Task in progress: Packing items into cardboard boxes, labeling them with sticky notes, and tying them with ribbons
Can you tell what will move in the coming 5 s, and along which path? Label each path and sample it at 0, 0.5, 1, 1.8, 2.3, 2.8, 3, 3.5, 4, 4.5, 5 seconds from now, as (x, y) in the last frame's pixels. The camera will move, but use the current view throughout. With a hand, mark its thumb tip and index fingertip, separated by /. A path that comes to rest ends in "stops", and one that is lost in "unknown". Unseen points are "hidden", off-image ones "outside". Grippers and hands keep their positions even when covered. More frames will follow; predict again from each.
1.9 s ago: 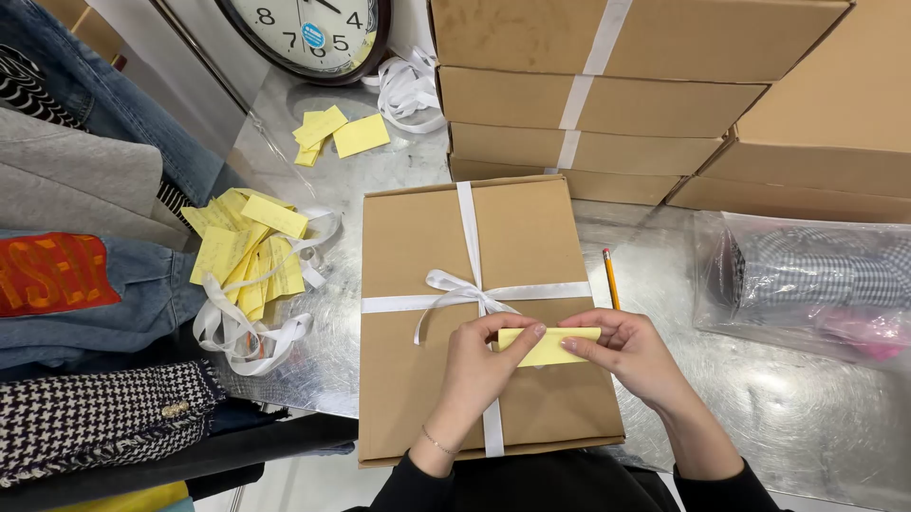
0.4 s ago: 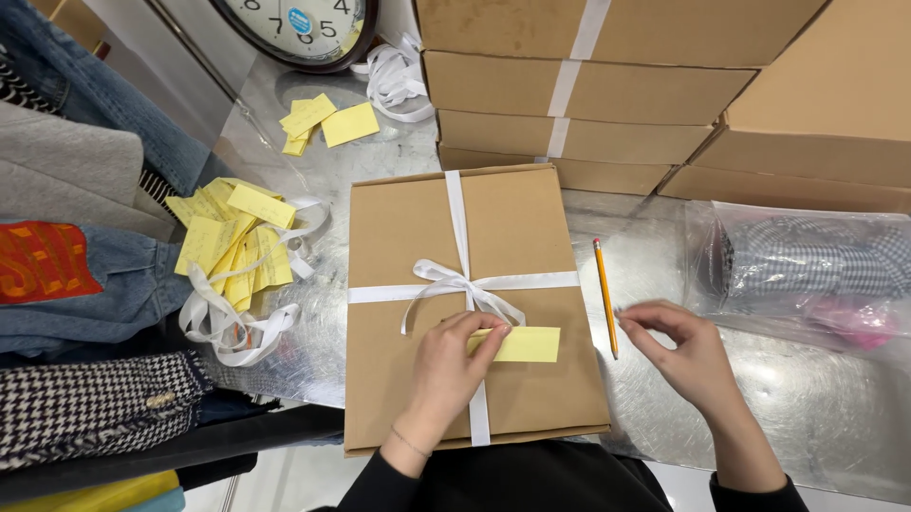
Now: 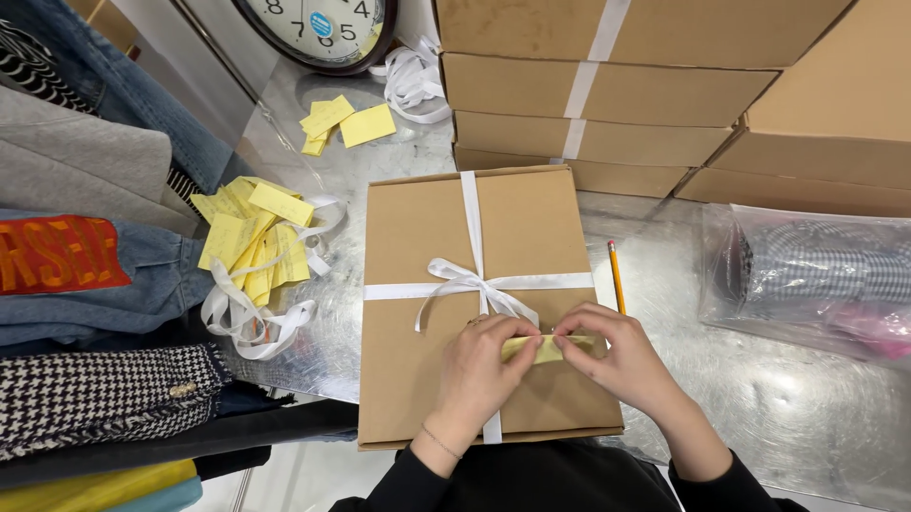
folded yellow sticky note: (547, 348) (544, 348) (565, 336) (525, 289) (550, 296) (528, 247) (515, 251) (527, 242) stops
yellow pencil with pink eraser: (618, 284) (618, 284) (618, 284) (638, 271) (650, 307) (582, 246) (574, 240) (561, 232) stops
left hand: (533, 345)/(535, 339) (511, 345)/(514, 343) (529, 339)/(525, 346) (494, 313)/(488, 311) (541, 317)/(521, 293) (521, 261)/(510, 260) (518, 265)/(508, 264) (513, 268)/(495, 257) stops
right hand: (561, 345)/(554, 340) (559, 345)/(558, 348) (587, 328)/(582, 331) (636, 293)/(635, 305) (605, 276)/(589, 268) (517, 227)/(530, 225) (513, 231)/(528, 245) (513, 236)/(528, 253) (516, 235)/(532, 254) stops

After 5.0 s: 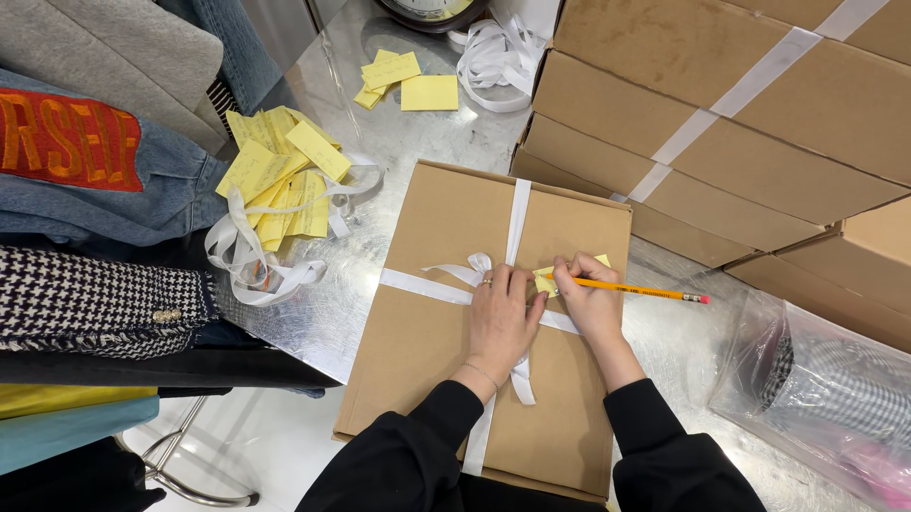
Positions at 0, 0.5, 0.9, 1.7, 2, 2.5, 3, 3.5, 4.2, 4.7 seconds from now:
yellow pencil with pink eraser: (626, 287) (628, 288) (630, 292) (639, 283) (637, 284) (637, 286) (637, 286) (648, 281) stops
right hand: (560, 262)/(568, 288) (563, 261)/(572, 288) (568, 260)/(575, 287) (569, 255)/(576, 282) (569, 256)/(576, 283) (575, 257)/(581, 283) (576, 256)/(582, 282) (579, 251)/(585, 278) (582, 252)/(587, 279) (586, 256)/(592, 281)

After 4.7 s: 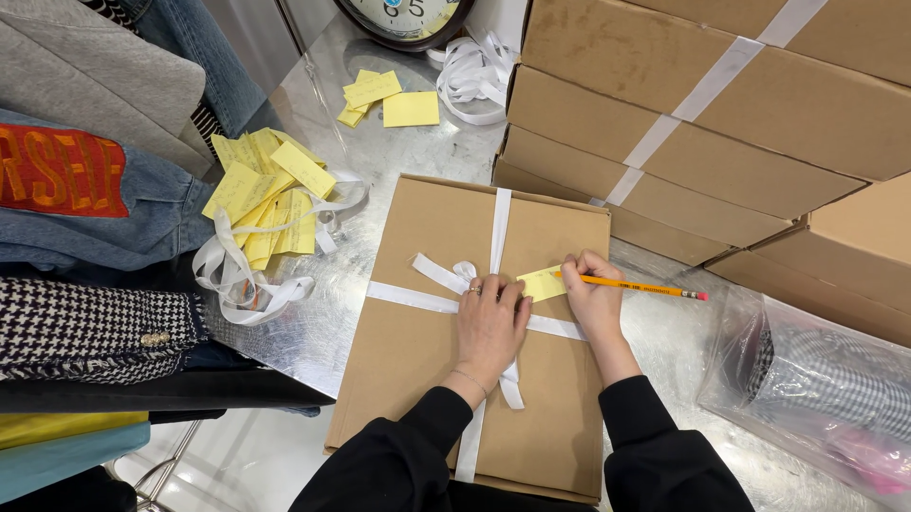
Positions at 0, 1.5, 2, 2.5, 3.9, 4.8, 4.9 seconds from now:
yellow pencil with pink eraser: (629, 284) (645, 282) (640, 285) (640, 285) (612, 296) stops
right hand: (570, 259)/(577, 284) (582, 255)/(588, 280) (581, 257)/(587, 281) (582, 258)/(588, 281) (546, 270)/(553, 298) stops

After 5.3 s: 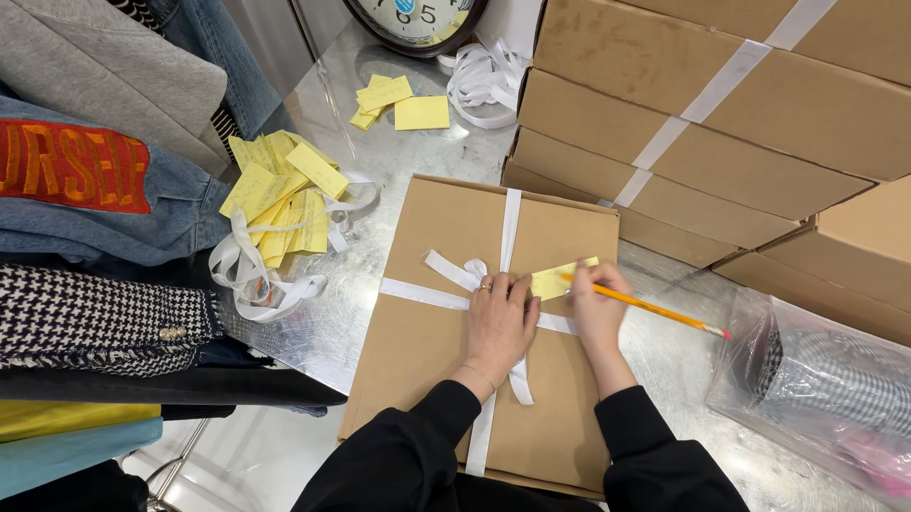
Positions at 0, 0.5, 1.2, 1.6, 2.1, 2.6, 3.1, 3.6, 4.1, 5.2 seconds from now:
yellow pencil with pink eraser: (645, 306) (625, 296) (622, 297) (622, 297) (622, 298) (638, 299) (632, 297) (631, 297) (625, 299) (638, 301)
right hand: (582, 264)/(583, 288) (558, 268)/(565, 293) (563, 271)/(569, 296) (565, 271)/(571, 297) (567, 271)/(574, 296) (577, 265)/(581, 291) (575, 270)/(579, 295) (575, 269)/(580, 294) (575, 264)/(579, 290) (574, 258)/(587, 259)

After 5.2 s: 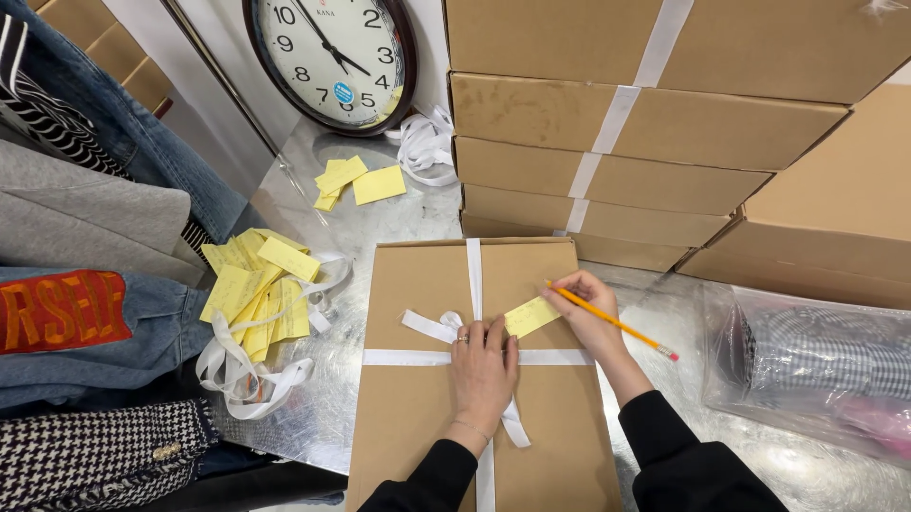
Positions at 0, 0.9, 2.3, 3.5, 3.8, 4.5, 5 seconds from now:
folded yellow sticky note: (534, 313) (535, 311) (535, 309) (568, 324) (546, 298) (521, 324) (501, 337)
yellow pencil with pink eraser: (611, 320) (609, 311) (630, 306) hidden hidden hidden hidden
left hand: (511, 338)/(501, 318) (513, 336)/(504, 316) (512, 335)/(503, 316) (524, 330)/(525, 332) (483, 329)/(489, 321) (477, 348)/(482, 345) (490, 356)/(485, 350)
right hand: (543, 292)/(554, 290) (543, 293)/(567, 315) (559, 285)/(572, 305) (601, 326)/(615, 289) (580, 298)/(579, 285) (543, 309)/(537, 305) (510, 338)/(512, 321)

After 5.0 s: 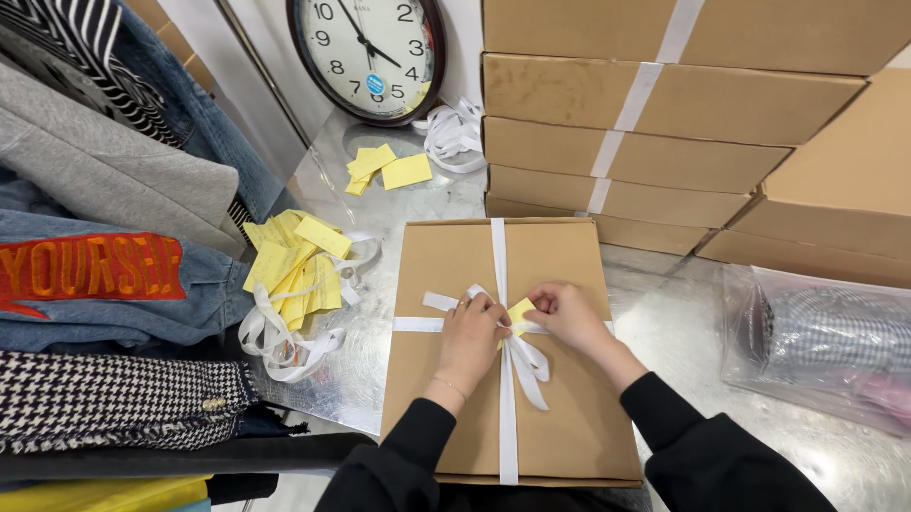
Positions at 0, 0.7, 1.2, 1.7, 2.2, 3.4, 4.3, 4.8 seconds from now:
folded yellow sticky note: (518, 316) (511, 333) (526, 335) (532, 414) (573, 465) hidden outside outside
cardboard box tied with white ribbon: (505, 336) (505, 336) (513, 365) (505, 468) outside hidden outside outside
left hand: (508, 333)/(503, 327) (379, 421)/(381, 422) (415, 476)/(414, 453) outside (350, 471)/(379, 431) unknown
right hand: (527, 317)/(529, 301) (634, 389)/(622, 386) (711, 439)/(670, 425) outside outside unknown

